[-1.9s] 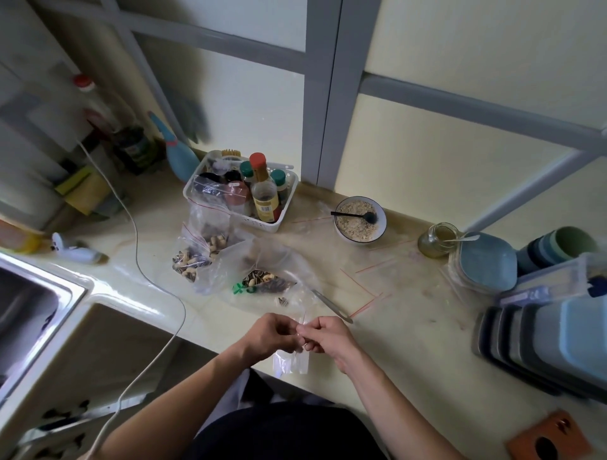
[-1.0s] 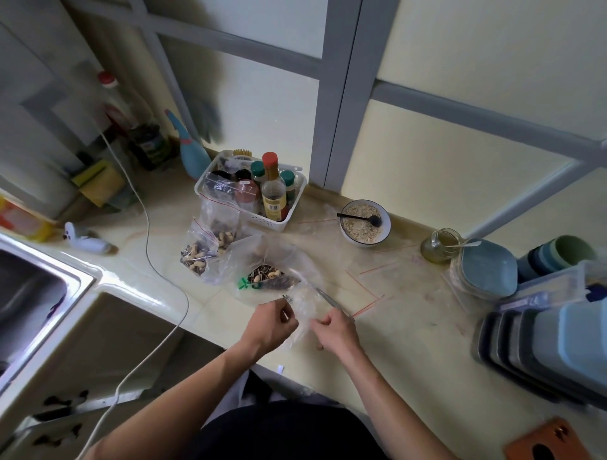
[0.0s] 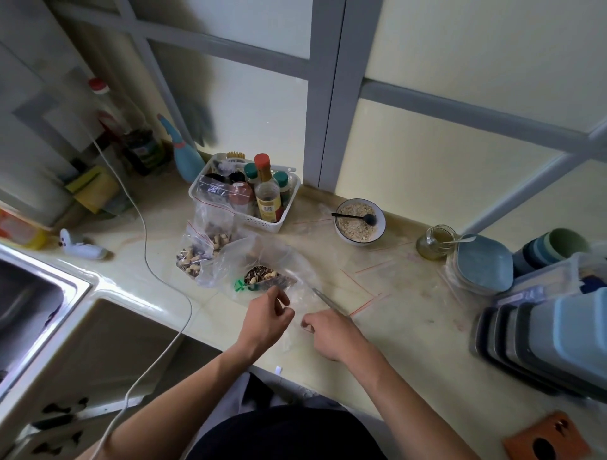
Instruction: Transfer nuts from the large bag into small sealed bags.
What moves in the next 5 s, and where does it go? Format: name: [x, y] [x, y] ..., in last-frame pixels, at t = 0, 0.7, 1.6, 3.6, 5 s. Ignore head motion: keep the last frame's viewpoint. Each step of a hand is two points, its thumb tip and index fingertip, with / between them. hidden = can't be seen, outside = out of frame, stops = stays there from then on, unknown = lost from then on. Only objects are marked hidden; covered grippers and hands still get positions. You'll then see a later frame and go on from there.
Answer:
small clear zip bag: [293, 327] [281, 308] [236, 248] [221, 235] [276, 260]
metal spoon: [325, 299] [314, 287] [288, 250] [277, 257] [318, 278]
left hand: [289, 309]/[287, 306] [296, 315]/[287, 295] [261, 254]/[263, 254] [242, 232]/[246, 253] [317, 285]/[302, 240]
right hand: [321, 329]/[300, 320] [327, 310]/[310, 305] [302, 261]/[308, 266] [292, 252]/[295, 260] [317, 287]/[309, 291]

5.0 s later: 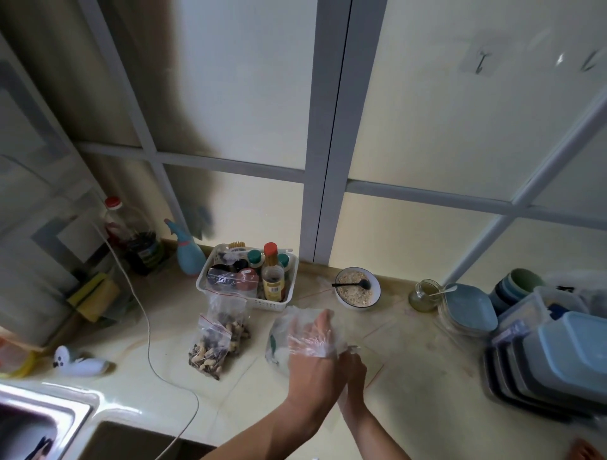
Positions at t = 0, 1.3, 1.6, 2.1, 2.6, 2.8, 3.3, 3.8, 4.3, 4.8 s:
small clear zip bag: [311, 338] [290, 393] [256, 357] [263, 386] [264, 411] [263, 412] [264, 420] [268, 408] [276, 402] [283, 394]
large clear bag of nuts: [287, 346] [316, 370] [311, 361] [305, 348] [297, 352] [295, 352] [290, 357] [301, 356] stops
metal spoon: [351, 348] [353, 355] [345, 346] [339, 339] [338, 343] [330, 346] [315, 360] [329, 355] [337, 343] [335, 338]
left hand: [352, 354]/[331, 315] [306, 375]/[300, 346] [279, 343]/[280, 320] [290, 369]/[275, 325] [286, 399]/[280, 374] [286, 396]/[279, 372] [285, 406]/[282, 378] [289, 386]/[287, 366] [303, 384]/[287, 350] [303, 379]/[292, 357]
right hand: [340, 358]/[334, 364] [346, 350]/[344, 371] [342, 343]/[339, 352] [340, 334]/[337, 342] [339, 339]/[332, 346] [325, 341]/[321, 356] [322, 357]/[312, 362] [347, 344]/[332, 352] [353, 332]/[340, 342] [349, 321]/[338, 336]

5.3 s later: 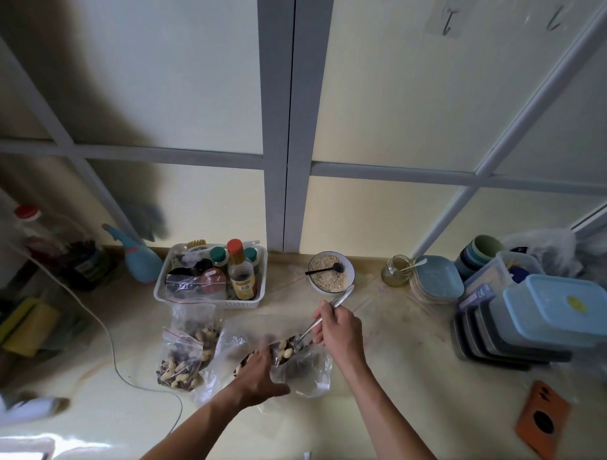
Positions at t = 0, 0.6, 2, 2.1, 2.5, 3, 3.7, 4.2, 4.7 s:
small clear zip bag: [273, 381] [274, 369] [273, 361] [273, 358] [274, 354] [267, 345] [229, 355] [226, 365] [232, 368]
metal spoon: [314, 325] [305, 319] [283, 318] [283, 318] [287, 313] [291, 327] [312, 321] [303, 331] [309, 339]
left hand: [292, 388]/[274, 341] [289, 371]/[277, 333] [273, 364]/[263, 320] [279, 365]/[261, 316] [281, 359]/[283, 329] [267, 354]/[269, 337] [275, 352]/[275, 350] [266, 357]/[266, 347] [271, 360]/[273, 361]
right hand: [325, 304]/[316, 322] [314, 300]/[306, 317] [284, 308]/[283, 316] [282, 308]/[285, 318] [278, 309]/[283, 319] [283, 324]/[276, 326] [321, 333]/[313, 325] [324, 327]/[313, 330] [318, 327]/[314, 337]

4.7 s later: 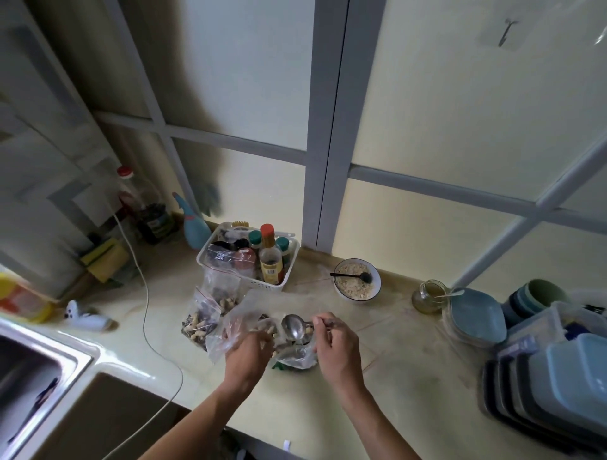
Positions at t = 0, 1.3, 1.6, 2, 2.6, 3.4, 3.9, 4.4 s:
small clear zip bag: [237, 334] [276, 336] [277, 343] [269, 343] [270, 348] [227, 317] [257, 316] [270, 324]
large clear bag of nuts: [289, 344] [289, 344] [289, 344] [289, 344] [289, 344] [271, 341] [284, 351] [302, 355]
metal spoon: [308, 327] [303, 323] [299, 322] [297, 320] [294, 337] [290, 323] [295, 332] [298, 331]
left hand: [272, 339]/[274, 341] [284, 348]/[284, 345] [285, 354]/[285, 349] [270, 352]/[263, 350] [286, 359]/[274, 331] [253, 322]/[249, 330] [278, 338]/[268, 303] [302, 344]/[294, 314]
right hand: [319, 319]/[313, 327] [290, 320]/[295, 335] [276, 331]/[289, 335] [289, 321]/[295, 331] [276, 341]/[288, 349] [291, 315]/[289, 324] [285, 338]/[275, 335] [299, 355]/[297, 352]

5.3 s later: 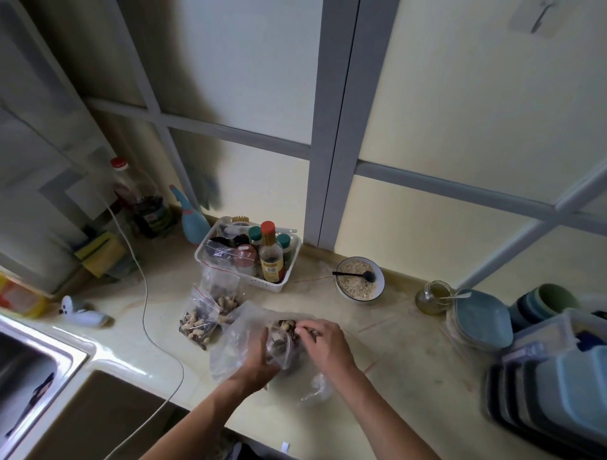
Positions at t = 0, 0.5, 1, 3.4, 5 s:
small clear zip bag: hidden hidden [237, 350] [231, 329] [256, 301]
large clear bag of nuts: [287, 349] [285, 351] [284, 353] [272, 347] [281, 327]
metal spoon: [305, 331] [284, 345] [313, 334] [294, 347] [299, 320]
right hand: [301, 328]/[296, 328] [283, 336]/[279, 346] [318, 324]/[313, 334] [298, 341]/[295, 349] [291, 323]/[288, 327]

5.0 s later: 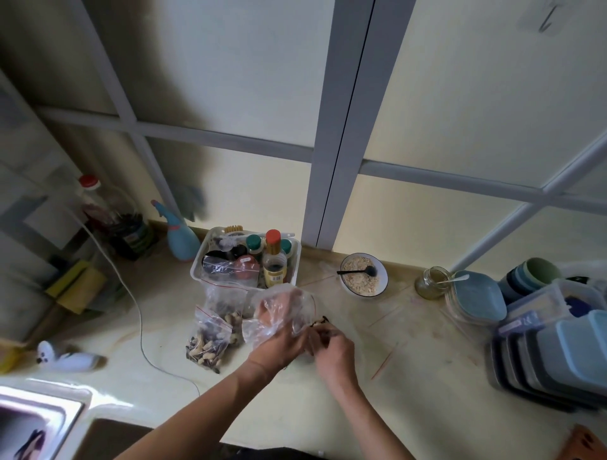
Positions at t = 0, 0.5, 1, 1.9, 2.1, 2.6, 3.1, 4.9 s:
small clear zip bag: [278, 317] [266, 334] [262, 345] [265, 352] [265, 352] [263, 355] [259, 355] [259, 344]
large clear bag of nuts: [308, 340] [302, 355] [303, 349] [313, 353] [313, 352] [311, 352] [310, 354] [299, 352]
metal spoon: [319, 327] [323, 346] [330, 347] [341, 363] [331, 377] [329, 386] [348, 358] [311, 329]
left hand: [314, 322]/[304, 288] [291, 341]/[292, 331] [289, 364]/[285, 364] [300, 374]/[298, 341] [301, 367]/[304, 354] [305, 363]/[290, 345] [296, 358]/[282, 359] [288, 351]/[290, 349]
right hand: [312, 332]/[309, 336] [320, 340]/[314, 340] [333, 338]/[323, 341] [348, 361]/[338, 360] [332, 386]/[321, 372] [334, 400]/[318, 394] [365, 353]/[356, 359] [313, 326]/[304, 327]

